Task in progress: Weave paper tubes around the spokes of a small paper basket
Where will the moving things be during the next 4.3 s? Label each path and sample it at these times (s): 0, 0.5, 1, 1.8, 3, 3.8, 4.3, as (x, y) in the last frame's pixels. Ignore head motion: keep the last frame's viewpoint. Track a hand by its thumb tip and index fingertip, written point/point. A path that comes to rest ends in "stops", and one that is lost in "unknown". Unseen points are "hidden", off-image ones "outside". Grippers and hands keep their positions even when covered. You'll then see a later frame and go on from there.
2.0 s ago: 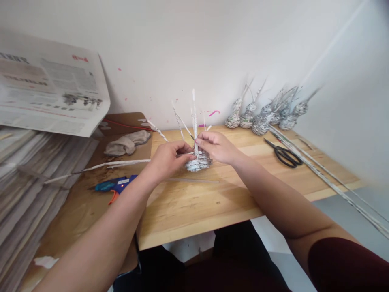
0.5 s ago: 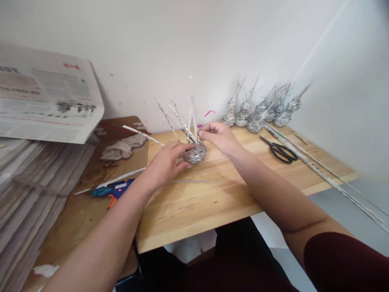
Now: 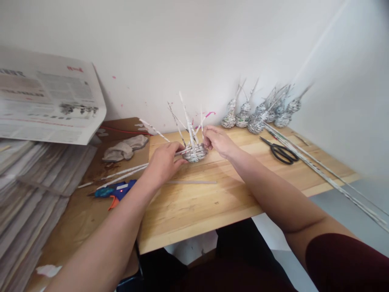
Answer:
small woven paper basket with spokes: (194, 152) (195, 151) (197, 154) (190, 157) (193, 148) (193, 160) (195, 158)
left hand: (186, 160)/(184, 152) (183, 155)/(185, 151) (183, 160)/(187, 142) (179, 152)/(181, 143) (177, 142)/(177, 138) (190, 152)/(189, 151) (191, 153)/(189, 150)
right hand: (201, 133)/(205, 137) (198, 137)/(197, 140) (211, 266)/(200, 249) (199, 160)/(207, 168) (197, 150)/(198, 151) (199, 165)/(187, 149) (197, 151)/(198, 150)

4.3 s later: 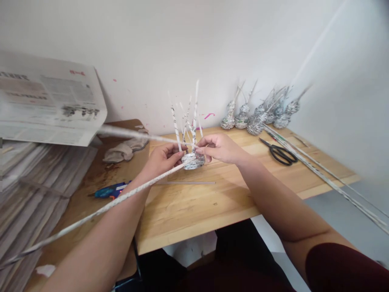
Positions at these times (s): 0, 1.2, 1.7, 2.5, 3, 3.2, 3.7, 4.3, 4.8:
small woven paper basket with spokes: (193, 159) (195, 156) (186, 157) (192, 156) stops
left hand: (190, 154)/(188, 151) (191, 159)/(189, 160) (191, 161)/(186, 164) (191, 161)/(189, 159) (192, 162)/(191, 161) (192, 166)/(192, 164) (190, 169)/(193, 160) (193, 157)/(195, 158) (190, 155)/(190, 154)
right hand: (195, 152)/(196, 151) (200, 142)/(193, 139) (184, 167)/(187, 166) (192, 141)/(201, 144) (190, 142)/(201, 145) (187, 150)/(193, 153) (184, 156)/(191, 157) (188, 152)/(193, 150) (195, 153)/(193, 147)

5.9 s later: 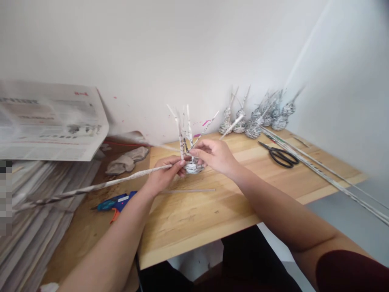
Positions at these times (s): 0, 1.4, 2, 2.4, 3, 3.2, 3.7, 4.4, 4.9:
small woven paper basket with spokes: (193, 164) (189, 167) (188, 166) (188, 168) (186, 169) (187, 169) (187, 169) (187, 168) (186, 166)
left hand: (189, 162)/(191, 163) (185, 157)/(184, 160) (183, 158)/(179, 157) (186, 158)/(181, 159) (190, 162)/(184, 162) (187, 159)/(184, 161) (184, 156)/(182, 158) (187, 170)/(188, 163) (179, 152)/(180, 160)
right hand: (190, 153)/(193, 154) (186, 170)/(193, 169) (186, 166)/(198, 165) (184, 160)/(199, 166) (186, 171)/(187, 167) (187, 170)/(189, 173) (190, 169)/(192, 172) (189, 167)/(193, 171) (188, 160)/(191, 164)

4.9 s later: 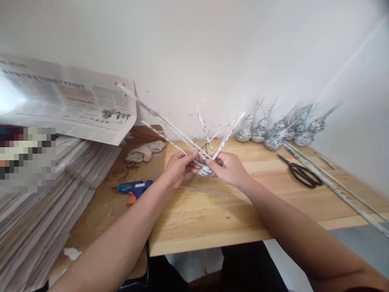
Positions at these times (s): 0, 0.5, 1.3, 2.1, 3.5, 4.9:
left hand: (200, 151)/(199, 159) (201, 160)/(201, 158) (195, 151)/(194, 160) (192, 154)/(191, 151) (203, 156)/(200, 156) (205, 163)/(202, 156)
right hand: (206, 161)/(207, 165) (207, 159)/(209, 167) (208, 154)/(210, 167) (204, 165)/(210, 174) (202, 168)/(207, 177) (202, 168)/(207, 173)

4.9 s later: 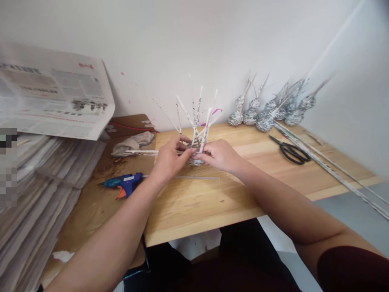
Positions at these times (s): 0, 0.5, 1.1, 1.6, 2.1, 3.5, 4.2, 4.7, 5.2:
left hand: (196, 150)/(193, 144) (192, 151)/(187, 154) (193, 155)/(188, 155) stops
right hand: (194, 156)/(199, 160) (202, 153)/(199, 155) (197, 159)/(199, 158) (210, 137)/(207, 141) (200, 156)/(206, 157) (199, 158)/(208, 157) (201, 148)/(208, 155) (200, 149)/(205, 149) unknown

